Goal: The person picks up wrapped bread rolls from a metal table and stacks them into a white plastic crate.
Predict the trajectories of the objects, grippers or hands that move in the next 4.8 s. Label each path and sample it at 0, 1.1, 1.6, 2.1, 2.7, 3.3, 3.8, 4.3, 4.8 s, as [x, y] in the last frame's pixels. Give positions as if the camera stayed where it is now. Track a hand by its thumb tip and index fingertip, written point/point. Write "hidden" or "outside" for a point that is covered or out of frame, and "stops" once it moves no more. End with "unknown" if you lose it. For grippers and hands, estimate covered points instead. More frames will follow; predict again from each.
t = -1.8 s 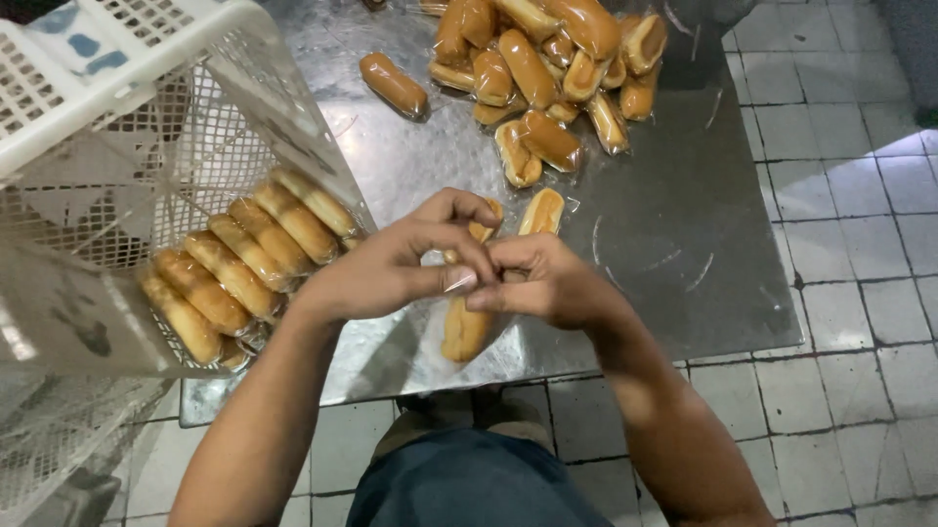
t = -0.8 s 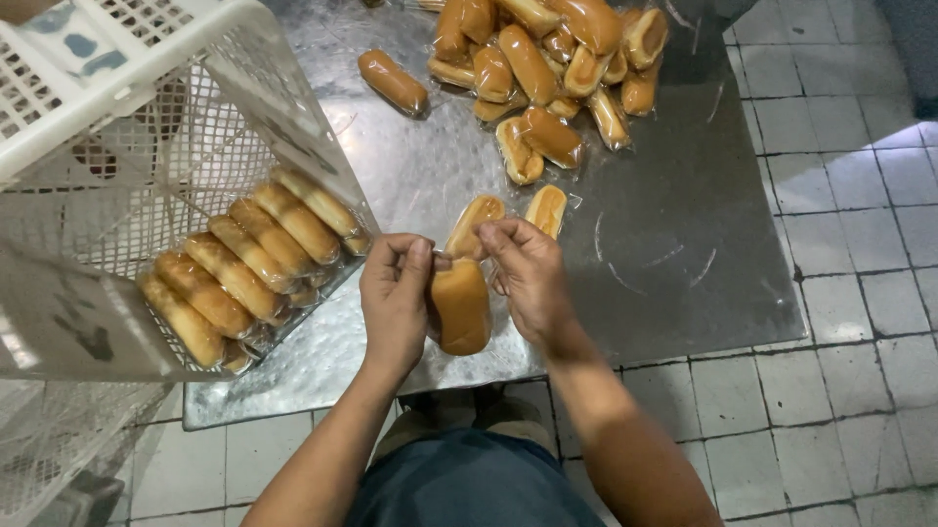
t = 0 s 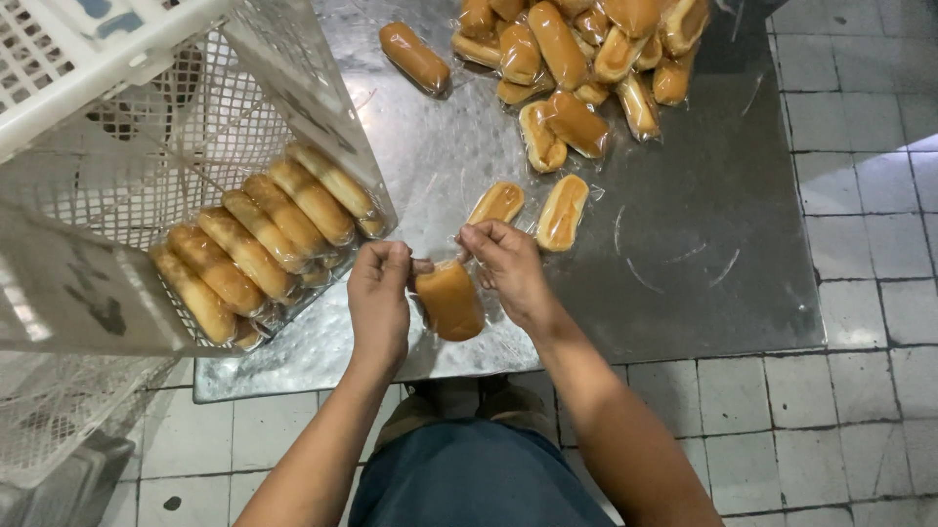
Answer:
wrapped bread roll: [448, 299] [432, 304] [409, 281] [444, 231] [468, 222] [474, 212] [455, 228] [318, 320] [111, 250]
wrapped bread roll: [494, 208] [494, 208] [504, 202] [495, 210] [525, 197] [528, 188] [482, 215] [330, 299] [123, 232]
wrapped bread roll: [561, 212] [561, 212] [561, 212] [580, 197] [540, 209] [534, 219] [504, 236] [378, 305] [189, 237]
wrapped bread roll: hidden hidden hidden [641, 137] [641, 137] [630, 141] [526, 222] [405, 281] [200, 197]
left hand: [399, 244]/[409, 253] [450, 311]/[420, 313] [436, 289]/[402, 291] [481, 248]/[434, 244] [512, 231]/[459, 231] [527, 225]/[462, 217] [505, 239]/[448, 231] [385, 321]/[311, 318] [167, 250]/[142, 254]
right hand: [465, 228]/[463, 240] [440, 342]/[450, 320] [472, 237]/[491, 238] [540, 230]/[570, 227] [524, 246]/[540, 228] [616, 178]/[647, 157] [510, 251]/[537, 230] [399, 325]/[423, 263] [196, 235]/[215, 182]

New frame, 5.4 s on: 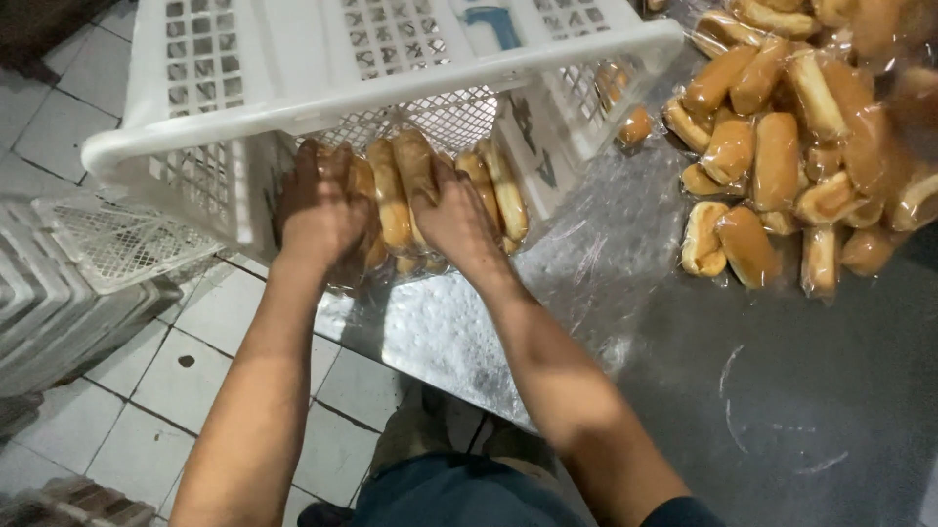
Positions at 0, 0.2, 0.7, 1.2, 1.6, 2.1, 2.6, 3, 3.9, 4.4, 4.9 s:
wrapped bread roll: [331, 164] [324, 160] [311, 213] stops
wrapped bread roll: [361, 183] [355, 185] [349, 215] stops
wrapped bread roll: [416, 168] [418, 174] [416, 192] stops
wrapped bread roll: [703, 239] [703, 239] [703, 239] [701, 252] [611, 288] [628, 264] [644, 259] [627, 278] [419, 160] hidden hidden
wrapped bread roll: [747, 246] [747, 246] [747, 246] [733, 249] [677, 316] [648, 286] [666, 283] [645, 299] [471, 157] [483, 170] [479, 181]
wrapped bread roll: hidden hidden [786, 215] [786, 215] [786, 215] [786, 215] [726, 276] [696, 302] [503, 147] [510, 156] [506, 162]
left hand: [356, 197]/[336, 147] [359, 201]/[331, 161] [631, 330]/[630, 302] [711, 262]/[685, 224] [629, 328]/[600, 278] [681, 308]/[611, 264] [688, 303]/[629, 267] [658, 306]/[617, 294] [482, 191]/[439, 121] [495, 192]/[463, 136] [545, 337]/[546, 296]
right hand: [413, 191]/[425, 170] [420, 198]/[445, 169] [653, 370]/[652, 360] [738, 280]/[776, 249] [675, 340]/[696, 322] [706, 268]/[718, 242] [714, 276]/[711, 267] [652, 309]/[670, 291] [496, 176]/[521, 144] [497, 232]/[533, 211] [610, 403]/[619, 394]

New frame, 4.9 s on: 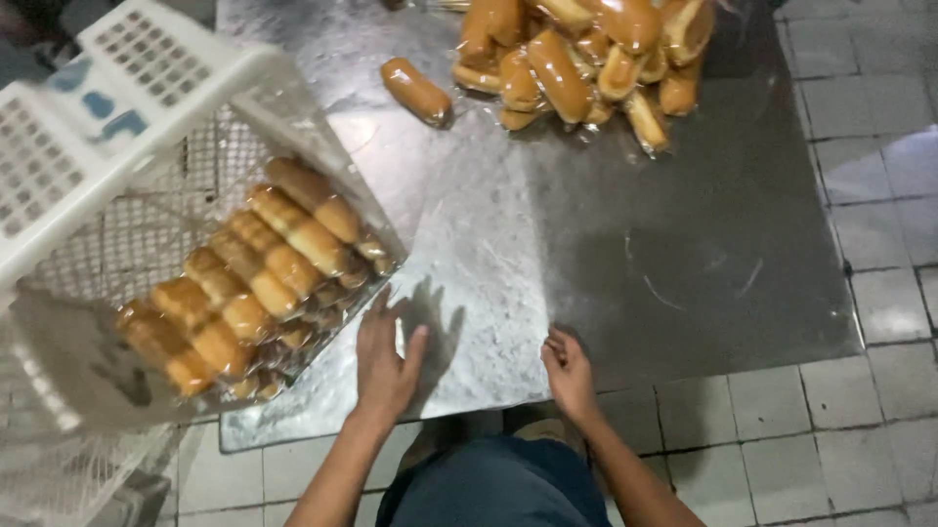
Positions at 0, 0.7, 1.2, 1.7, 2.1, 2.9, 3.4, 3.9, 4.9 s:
wrapped bread roll: hidden [575, 67] [550, 87] [577, 243] [491, 276] [389, 382] [385, 364] [387, 342] [367, 353]
wrapped bread roll: hidden outside [550, 14] [556, 182] [490, 225] [474, 248] [459, 264] [422, 350] [393, 349]
wrapped bread roll: hidden hidden hidden [546, 247] [454, 302] [454, 302] [454, 302] [457, 289] [425, 363]
wrapped bread roll: hidden hidden hidden hidden hidden [458, 334] [458, 334] [458, 334] [462, 271]
wrapped bread roll: [627, 18] [627, 18] [606, 43] [612, 188] stops
wrapped bread roll: hidden [636, 53] [613, 82] [626, 232] stops
wrapped bread roll: [645, 122] [645, 122] [645, 122] [662, 249] [674, 257] stops
wrapped bread roll: hidden outside outside [550, 139] [520, 160] stops
left hand: [422, 330]/[404, 296] [568, 9]/[534, 15] outside [536, 151]/[488, 167] [516, 268]/[472, 271] [396, 381]/[377, 380] [393, 363]/[364, 365] [425, 355]/[368, 349] [423, 368]/[349, 360]
right hand: [543, 345]/[551, 331] [695, 42]/[690, 43] outside [618, 123]/[628, 107] [524, 249]/[507, 212] [455, 285]/[485, 244] [455, 309]/[473, 265] [454, 324]/[470, 277] [481, 288]/[480, 278]

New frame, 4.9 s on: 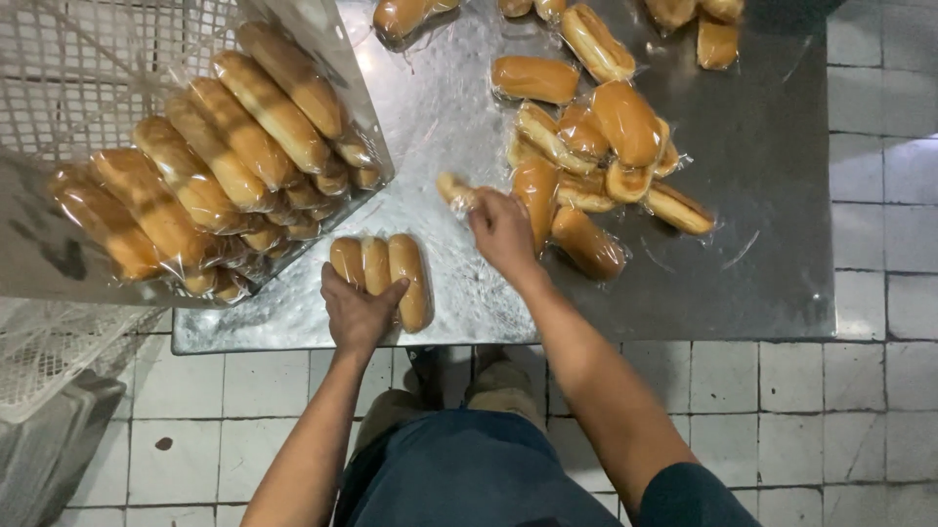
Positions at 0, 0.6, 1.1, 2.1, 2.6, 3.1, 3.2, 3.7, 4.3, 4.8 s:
wrapped bread roll: [347, 263] [350, 265] [365, 271] [47, 141] [36, 160] hidden hidden hidden hidden hidden
wrapped bread roll: [375, 265] [379, 265] [395, 283] [108, 129] [97, 147] [111, 177] stops
wrapped bread roll: [409, 281] [412, 282] [420, 283] [168, 145] [151, 154] stops
wrapped bread roll: [459, 193] [438, 256] [443, 266] [166, 87] [162, 108] [179, 128] stops
wrapped bread roll: [533, 199] [533, 199] [533, 199] [533, 199] [533, 199] [513, 197] [521, 191] [438, 242] [431, 238] [421, 228]
wrapped bread roll: [588, 243] [588, 243] [588, 243] [588, 243] [588, 243] [576, 242] [574, 246] [456, 259] [463, 260] [450, 267]
wrapped bread roll: hidden [535, 230] [535, 230] [535, 230] [535, 230] [535, 230] [535, 230] [535, 230] [492, 255] [499, 254]
left hand: [407, 283]/[327, 267] [406, 282]/[329, 267] [406, 294]/[353, 273] [130, 160]/[34, 126] [93, 173]/[27, 138] [503, 231]/[468, 207] [520, 228]/[484, 204] [483, 260]/[420, 248] [478, 266]/[427, 251] [441, 254]/[404, 238]
right hand: [477, 213]/[477, 203] [411, 283]/[448, 247] [411, 294]/[453, 256] [163, 141]/[188, 92] [152, 155]/[181, 104] [568, 269]/[601, 220] [581, 277]/[604, 233] [480, 252]/[476, 255] [473, 293]/[508, 250] [507, 269]/[513, 242]

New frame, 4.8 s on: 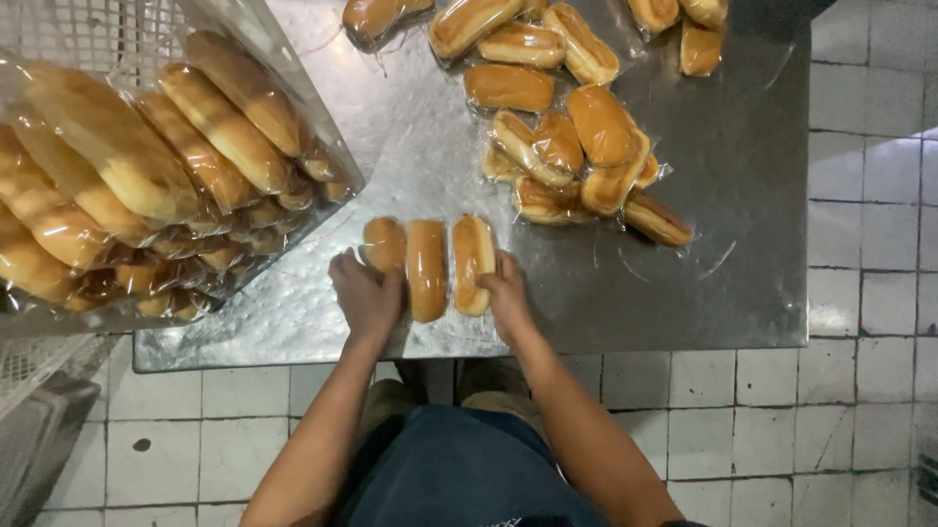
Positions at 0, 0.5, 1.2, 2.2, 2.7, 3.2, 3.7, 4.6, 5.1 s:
wrapped bread roll: [384, 246] [383, 266] [381, 301] [381, 301] [381, 301] [381, 301] [381, 301] [375, 271] [380, 259]
wrapped bread roll: [472, 263] [450, 275] [409, 254] [492, 371] [531, 343] [511, 312] [483, 247] [455, 262] [459, 252]
left hand: [407, 270]/[370, 253] [412, 221]/[419, 207] [348, 260]/[351, 251] [547, 407]/[546, 404] [492, 403]/[546, 269] [525, 284]/[527, 290] [480, 263]/[475, 271] [387, 280]/[351, 284] [404, 282]/[369, 268]
right hand: [476, 283]/[484, 254] [447, 290]/[449, 250] [458, 250]/[458, 247] [650, 358]/[628, 310] [585, 332]/[585, 325] [578, 270]/[571, 259] [519, 263]/[517, 266] [446, 307]/[478, 279] [438, 293]/[473, 244]

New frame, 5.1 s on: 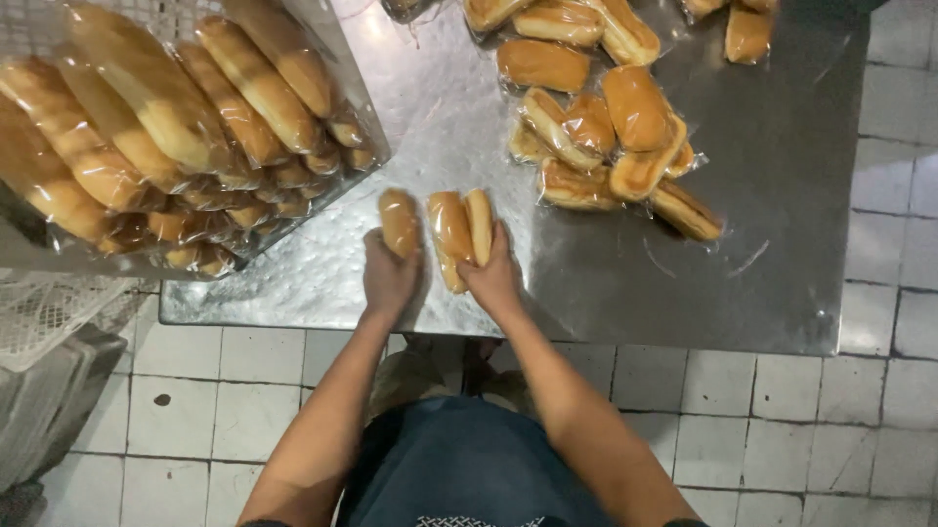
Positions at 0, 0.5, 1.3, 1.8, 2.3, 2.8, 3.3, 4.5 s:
wrapped bread roll: [400, 224] [361, 241] [153, 3] [171, 60] hidden hidden hidden hidden
wrapped bread roll: [450, 239] [410, 247] outside [219, 41] hidden hidden hidden hidden
wrapped bread roll: [479, 227] [444, 232] outside [257, 19] hidden hidden hidden hidden
wrapped bread roll: [636, 107] [636, 107] [636, 107] [636, 107] [636, 107] [630, 96] [656, 170] [393, 213]
wrapped bread roll: [561, 129] [561, 129] [561, 129] [561, 129] [561, 129] [543, 113] [531, 169] [413, 165]
wrapped bread roll: [528, 142] [528, 142] [528, 142] [528, 142] [528, 142] hidden hidden [458, 243]
left hand: [423, 249]/[388, 234] [411, 259]/[348, 252] [220, 46]/[162, 17] [411, 337]/[387, 296] [479, 257]/[454, 235] [559, 174]/[576, 108] [505, 181]/[493, 173] [418, 214]/[395, 212]
right hand: [455, 263]/[494, 217] [415, 272]/[446, 214] [242, 43]/outside [546, 336]/[540, 330] [633, 264]/[628, 256] [615, 115]/[654, 89] [667, 178]/[680, 171] [453, 279]/[475, 231]

